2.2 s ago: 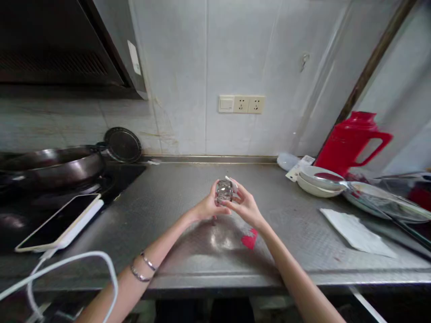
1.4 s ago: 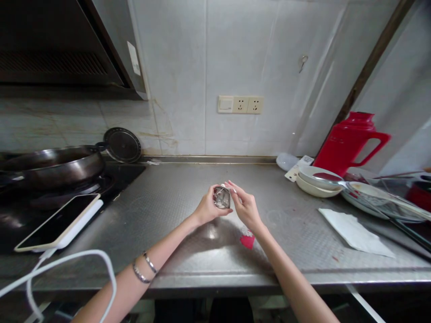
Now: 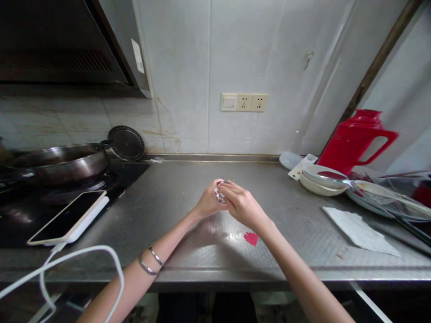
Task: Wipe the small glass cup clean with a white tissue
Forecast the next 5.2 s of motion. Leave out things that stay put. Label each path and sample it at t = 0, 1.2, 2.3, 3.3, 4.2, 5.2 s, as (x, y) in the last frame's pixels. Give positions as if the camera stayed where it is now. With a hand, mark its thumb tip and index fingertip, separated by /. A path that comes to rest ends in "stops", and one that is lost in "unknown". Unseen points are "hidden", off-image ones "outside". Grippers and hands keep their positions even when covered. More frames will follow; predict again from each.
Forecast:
small folded white tissue: (218, 192) (224, 184) (232, 181) (224, 179) (226, 180) (227, 184)
left hand: (230, 206)/(226, 182) (234, 198)/(226, 184) (234, 199)/(224, 184) (230, 192)/(226, 180) (231, 203)/(221, 184) (230, 203)/(221, 183)
right hand: (226, 195)/(214, 195) (232, 191)/(221, 182) (239, 187)/(232, 180) (221, 201)/(221, 178) (230, 183)/(224, 181) (232, 185)/(224, 184)

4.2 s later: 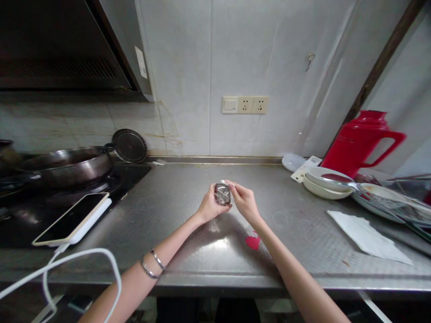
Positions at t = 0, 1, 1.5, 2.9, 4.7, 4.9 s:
small folded white tissue: (226, 183) (227, 187) (218, 189) (225, 191) (218, 204) (228, 191)
left hand: (231, 206)/(222, 187) (230, 206)/(222, 185) (231, 208)/(224, 186) (236, 209)/(229, 192) (229, 200)/(221, 189) (230, 201)/(222, 188)
right hand: (230, 186)/(224, 183) (232, 187)/(224, 187) (224, 194)/(213, 193) (232, 203)/(222, 192) (228, 214)/(215, 203) (233, 198)/(221, 188)

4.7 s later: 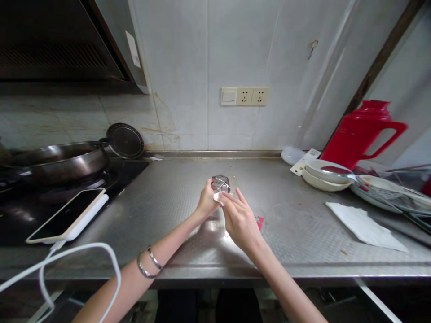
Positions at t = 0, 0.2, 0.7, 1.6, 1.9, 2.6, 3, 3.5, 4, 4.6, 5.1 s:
small folded white tissue: (218, 197) (227, 184) (219, 172) (225, 175) (223, 175) (223, 186) (222, 175) (223, 187) (218, 181) (215, 194) (216, 183)
left hand: (228, 194)/(220, 182) (230, 194)/(221, 181) (229, 189)/(219, 178) (233, 202)/(221, 179) (232, 201)/(220, 179) (232, 199)/(221, 181) (234, 203)/(223, 179) (234, 203)/(223, 182) (233, 197)/(226, 183) (227, 193)/(221, 183) (230, 193)/(222, 182)
right hand: (228, 207)/(214, 196) (233, 191)/(221, 180) (221, 182)/(217, 171) (229, 174)/(225, 182) (228, 178)/(220, 175) (233, 194)/(221, 186) (226, 177)/(220, 181) (233, 198)/(222, 189) (224, 192)/(214, 180) (223, 208)/(210, 194) (223, 194)/(214, 182)

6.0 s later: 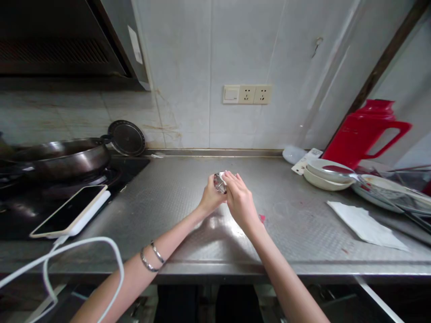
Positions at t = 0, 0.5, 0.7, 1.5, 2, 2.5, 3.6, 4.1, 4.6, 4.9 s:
small folded white tissue: (222, 178) (229, 172) (224, 173) (226, 163) (226, 171) (234, 171) (226, 172) (227, 168) (215, 189) (218, 175)
left hand: (233, 194)/(222, 178) (239, 196)/(226, 182) (238, 196)/(225, 182) (234, 189)/(220, 177) (232, 188)/(220, 175) (233, 199)/(218, 166) (231, 196)/(221, 173) stops
right hand: (230, 188)/(219, 176) (235, 182)/(225, 173) (231, 181)/(221, 172) (231, 167)/(224, 166) (223, 185)/(219, 168) (226, 179)/(223, 172) (230, 177)/(221, 174) (230, 169)/(224, 176) (222, 195)/(211, 186) (224, 184)/(214, 174)

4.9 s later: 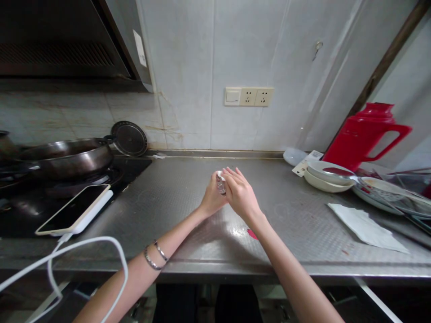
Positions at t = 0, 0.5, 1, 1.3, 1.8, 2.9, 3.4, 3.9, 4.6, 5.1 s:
small folded white tissue: (220, 175) (222, 188) (219, 193) (227, 180) (228, 174) (220, 188) (221, 179) (229, 175) (232, 172) (227, 172)
right hand: (227, 184)/(216, 175) (230, 196)/(218, 186) (230, 205)/(216, 191) (237, 190)/(224, 178) (236, 186)/(226, 174) (229, 198)/(217, 187) (227, 189)/(217, 181) (235, 180)/(226, 177) (237, 175)/(230, 175) (226, 188)/(225, 172)

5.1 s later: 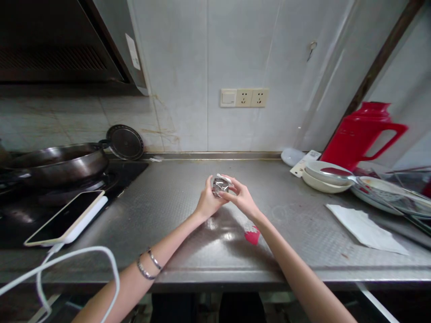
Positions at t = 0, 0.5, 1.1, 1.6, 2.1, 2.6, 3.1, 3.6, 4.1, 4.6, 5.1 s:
small folded white tissue: (222, 177) (229, 181) (227, 180) (230, 179) (221, 180) (228, 175) (218, 191) (224, 187) (221, 190) (216, 188) (216, 189)
left hand: (230, 198)/(214, 176) (232, 210)/(223, 176) (231, 206)/(221, 180) (233, 205)/(223, 180) (230, 204)/(225, 183) (230, 203)/(223, 181) (232, 203)/(222, 183) (232, 199)/(222, 182) (230, 195)/(222, 185) stops
right hand: (221, 193)/(220, 176) (226, 183)/(222, 184) (230, 184)/(223, 183) (233, 181)/(226, 179) (229, 184)/(220, 180) (233, 183)/(223, 177) (228, 198)/(216, 188) (231, 194)/(222, 183) (230, 199)/(218, 186) (226, 199)/(213, 189) (226, 198)/(213, 188)

